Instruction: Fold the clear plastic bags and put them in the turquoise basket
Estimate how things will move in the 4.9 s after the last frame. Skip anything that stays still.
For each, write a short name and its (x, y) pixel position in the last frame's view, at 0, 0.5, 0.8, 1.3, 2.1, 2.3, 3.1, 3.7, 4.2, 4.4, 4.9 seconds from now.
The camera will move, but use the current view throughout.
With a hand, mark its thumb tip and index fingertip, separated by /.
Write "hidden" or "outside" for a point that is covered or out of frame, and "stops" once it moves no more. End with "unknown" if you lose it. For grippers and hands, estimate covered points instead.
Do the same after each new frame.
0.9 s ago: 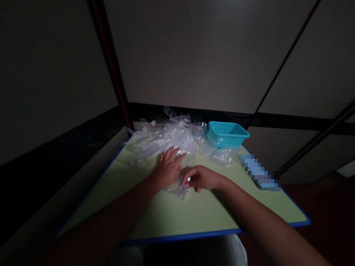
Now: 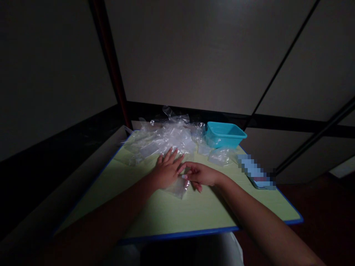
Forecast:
left hand: (180, 170)/(184, 157) (179, 171)/(184, 157) (180, 169)/(184, 157) (181, 169)/(184, 157) (179, 169)/(184, 157) (179, 168)/(184, 157) (170, 165)/(172, 152) (168, 168)/(173, 152) stops
right hand: (183, 179)/(180, 173) (183, 178)/(180, 173) (184, 176)/(182, 172) (187, 170)/(188, 168) (181, 194)/(186, 187) (181, 188)/(184, 188) (194, 224)/(185, 187) (185, 216)/(184, 185) (191, 178)/(186, 171) (189, 175)/(184, 159) (185, 181)/(182, 162)

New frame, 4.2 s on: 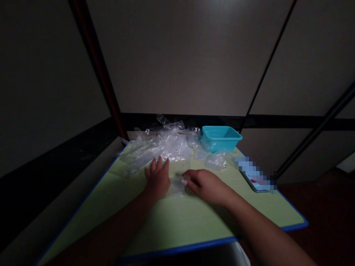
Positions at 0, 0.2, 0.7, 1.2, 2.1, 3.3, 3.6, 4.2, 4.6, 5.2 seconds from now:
clear plastic bag: (170, 188) (170, 188) (170, 189) (170, 189) (169, 189) (170, 192) (170, 194) (165, 198) stops
left hand: (163, 177)/(168, 160) (162, 176)/(168, 160) (163, 177)/(168, 160) (164, 177)/(168, 160) (163, 175)/(167, 159) (171, 183)/(165, 156) (171, 182)/(165, 156) (182, 185)/(176, 158) (183, 185)/(176, 159) (176, 173)/(170, 155)
right hand: (185, 187)/(182, 179) (184, 183)/(179, 167) (181, 190)/(177, 170) (178, 194)/(176, 170) (178, 227)/(168, 192) (187, 191)/(180, 169) (184, 195)/(184, 162) (179, 195)/(179, 158) stops

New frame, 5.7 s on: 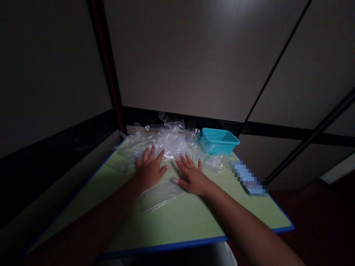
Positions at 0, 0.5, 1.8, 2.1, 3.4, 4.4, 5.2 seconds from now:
clear plastic bag: (160, 195) (167, 188) (166, 188) (165, 189) (166, 188) (166, 191) (174, 185)
right hand: (176, 183)/(176, 160) (183, 181)/(176, 165) (178, 204)/(169, 202) (177, 208)/(168, 206) (182, 208)/(164, 205) (176, 184)/(174, 167) (176, 191)/(173, 167)

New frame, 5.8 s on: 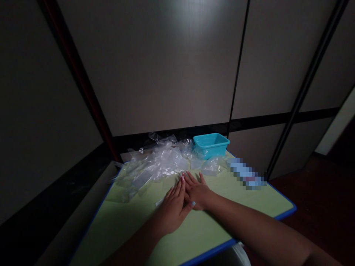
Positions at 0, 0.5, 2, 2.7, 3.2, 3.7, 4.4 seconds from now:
left hand: (192, 202)/(186, 180) (191, 209)/(189, 188) (179, 187)/(181, 178) (147, 170)/(161, 168) (157, 169)/(171, 174) (152, 169)/(167, 172) (155, 168)/(175, 169)

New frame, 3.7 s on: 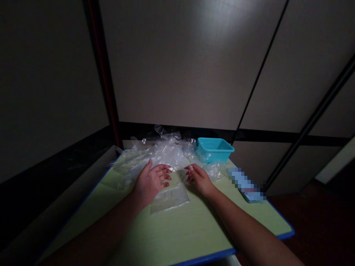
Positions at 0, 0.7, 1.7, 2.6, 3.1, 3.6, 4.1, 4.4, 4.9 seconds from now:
left hand: (154, 161)/(168, 167) (157, 161)/(176, 166) (157, 161)/(178, 168) (157, 161)/(179, 169) (157, 161)/(178, 169) (157, 161)/(179, 169) (156, 160)/(169, 165) (173, 177)/(174, 179) (178, 205)/(183, 191)
right hand: (190, 167)/(186, 171) (185, 179)/(181, 178) (184, 180)/(187, 181) (187, 184)/(187, 183) (186, 183)/(187, 183) (186, 183)/(187, 182) (188, 172)/(191, 177) (193, 165)/(194, 172) (198, 163)/(193, 169)

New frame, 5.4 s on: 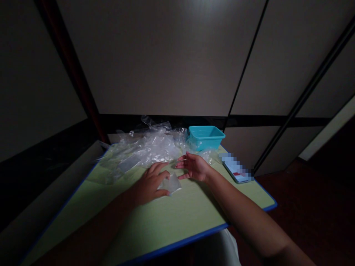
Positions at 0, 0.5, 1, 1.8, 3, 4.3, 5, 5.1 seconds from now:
clear plastic bag: (165, 187) (164, 187) (163, 186) (167, 178) (163, 199) (167, 178) (174, 179) (174, 179)
left hand: (169, 195)/(170, 180) (170, 195)/(171, 178) (171, 195)/(174, 173) (170, 180)/(175, 167) (170, 180)/(183, 188) (167, 174)/(168, 176) (164, 178)/(162, 177) (165, 181)/(163, 177)
right hand: (186, 153)/(180, 160) (176, 163)/(171, 171) (174, 168)/(172, 175) (177, 168)/(172, 163) (171, 176)/(173, 176) (177, 160)/(182, 167) (183, 166)/(185, 167) (183, 165)/(186, 165)

